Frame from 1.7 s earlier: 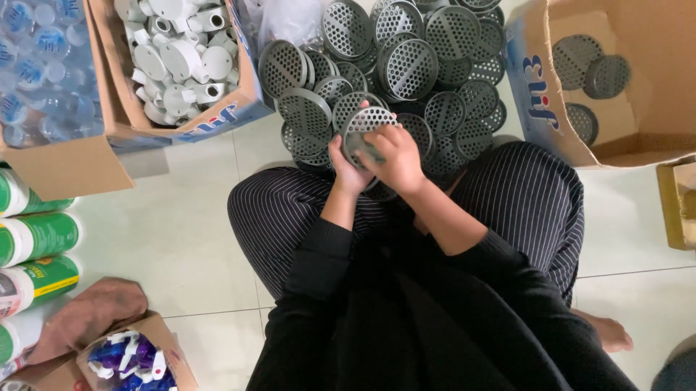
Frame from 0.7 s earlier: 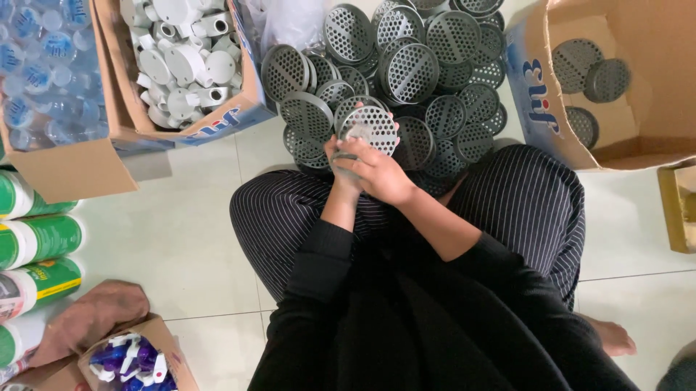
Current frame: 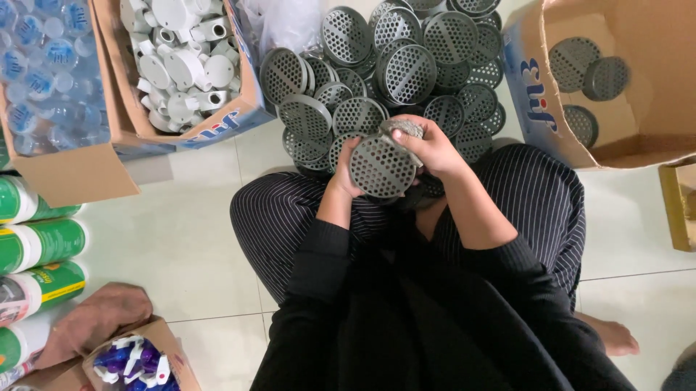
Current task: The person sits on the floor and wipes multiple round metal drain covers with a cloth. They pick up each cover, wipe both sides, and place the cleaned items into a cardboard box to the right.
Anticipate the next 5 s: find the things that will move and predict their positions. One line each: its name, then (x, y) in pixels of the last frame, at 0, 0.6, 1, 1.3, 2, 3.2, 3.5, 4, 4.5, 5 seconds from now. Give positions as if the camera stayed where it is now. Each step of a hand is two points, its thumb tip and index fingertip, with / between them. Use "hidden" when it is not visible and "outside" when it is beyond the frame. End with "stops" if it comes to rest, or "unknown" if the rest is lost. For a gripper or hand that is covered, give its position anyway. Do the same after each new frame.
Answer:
gray cloth: (403, 129) (558, 84) (537, 85) (429, 105) (359, 136) (361, 139) (388, 117) (389, 124) (394, 117) (407, 144)
round gray perforated drain cover: (382, 166) (601, 78) (590, 108) (583, 127) stops
round gray perforated drain cover: hidden (357, 157) (358, 159) (357, 134) (375, 130) (374, 132) (368, 135) (388, 137) (377, 139) (384, 139)
left hand: (358, 137)/(387, 140) (358, 127)/(362, 123) (361, 148)/(355, 129) (366, 136)/(358, 123) (343, 126)/(367, 117) (344, 137)/(361, 130) (335, 125)/(363, 115) (384, 149)/(395, 153) (382, 139)/(389, 139) (371, 151)/(387, 137)
right hand: (385, 134)/(384, 119) (547, 80)/(578, 73) (539, 81)/(565, 70) (423, 109)/(439, 81) (367, 146)/(345, 134) (357, 163)/(350, 138) (383, 135)/(382, 107) (399, 118)/(387, 109) (384, 137)/(372, 130) (409, 115)/(399, 115)

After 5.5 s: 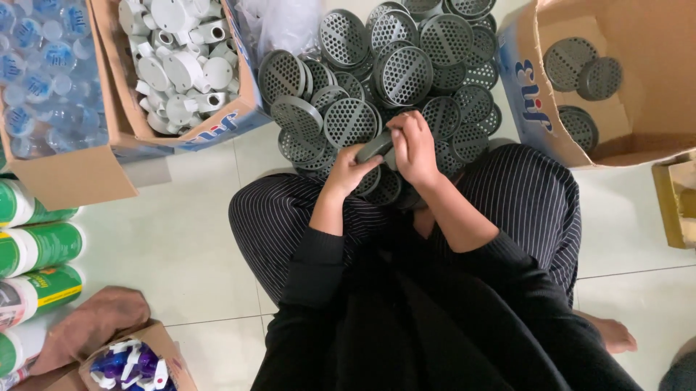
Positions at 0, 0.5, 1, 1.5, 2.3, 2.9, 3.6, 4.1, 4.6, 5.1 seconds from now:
gray cloth: (393, 155) (397, 151) (402, 152) (412, 153) (400, 110) (404, 138) (417, 142) (377, 159) (376, 159) (384, 144)
round gray perforated drain cover: (376, 147) (382, 148) (378, 139) (389, 143) (373, 130) (381, 139) (393, 130) (359, 138) (361, 134) (351, 139)
left hand: (378, 157)/(375, 153) (380, 162)/(383, 155) (377, 156)/(377, 133) (386, 150)/(384, 139) (368, 140)/(343, 111) (356, 157)/(356, 114) (356, 136)/(374, 123) (329, 135)/(367, 122) (322, 135)/(361, 148) (313, 130)/(354, 119)
right hand: (395, 128)/(387, 124) (405, 122)/(390, 124) (416, 116)/(398, 120) (420, 113)/(409, 120) (379, 146)/(369, 128) (424, 123)/(405, 101) (441, 113)/(423, 111) (368, 171)/(366, 149) (366, 174)/(364, 155) (388, 144)/(378, 125)

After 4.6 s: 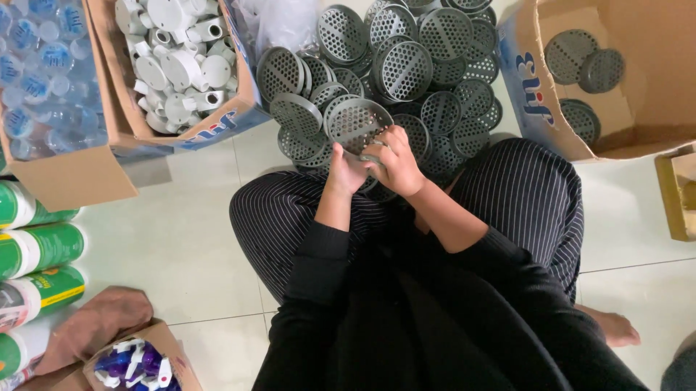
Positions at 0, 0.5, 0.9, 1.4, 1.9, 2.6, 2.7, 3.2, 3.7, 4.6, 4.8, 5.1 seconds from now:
gray cloth: (375, 153) (384, 139) (379, 137) (401, 158) (385, 131) (382, 144) (382, 137) (374, 145) (380, 159) (423, 186) (448, 115) (519, 79)
round gray perforated drain cover: (360, 128) (351, 134) (379, 154) (387, 152) (381, 141) (366, 133) (367, 137) (373, 143) (382, 180) (410, 189) (429, 89) (568, 47)
left hand: (321, 130)/(360, 143) (312, 126)/(353, 114) (361, 131)/(387, 133) (385, 152)/(384, 121) (362, 133)/(378, 128) (336, 125)/(367, 119) (338, 126)/(370, 122) (343, 135)/(371, 128) (342, 127)/(380, 114) (365, 127)/(371, 126) (359, 126)/(366, 123) (341, 125)/(339, 118)
right hand: (365, 168)/(363, 150) (387, 138)/(377, 120) (380, 138)/(378, 129) (392, 144)/(407, 145) (381, 136)/(387, 115) (400, 143)/(376, 145) (400, 136)/(370, 132) (390, 141)/(377, 148) (389, 150)/(371, 145) (403, 168)/(406, 163) (450, 105)/(453, 95) (542, 78)/(530, 72)

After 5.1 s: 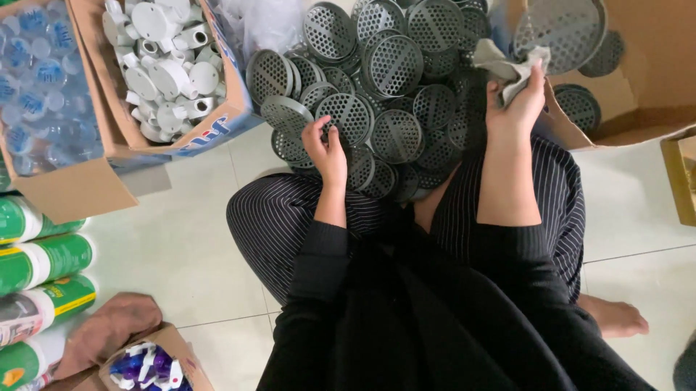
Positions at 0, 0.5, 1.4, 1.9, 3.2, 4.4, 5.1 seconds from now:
gray cloth: (511, 68) (394, 118) (384, 112) (379, 135) (400, 110) (380, 137) (385, 138)
round gray perforated drain cover: (560, 33) (549, 66) stops
round gray perforated drain cover: (287, 116) (283, 114) (380, 144) (359, 128) (389, 144) (363, 126) (365, 127)
left hand: (331, 125)/(329, 119) (307, 101)/(259, 109) (403, 167)/(361, 106) (390, 146)/(332, 102) (400, 174)/(376, 113) (388, 152)/(346, 101) (390, 156)/(352, 101)
right hand: (535, 66)/(522, 61) (399, 98)/(401, 98) (378, 117)/(382, 103) (374, 135)/(382, 123) (386, 121)/(401, 113) (374, 148)/(380, 120) (370, 157)/(379, 117)

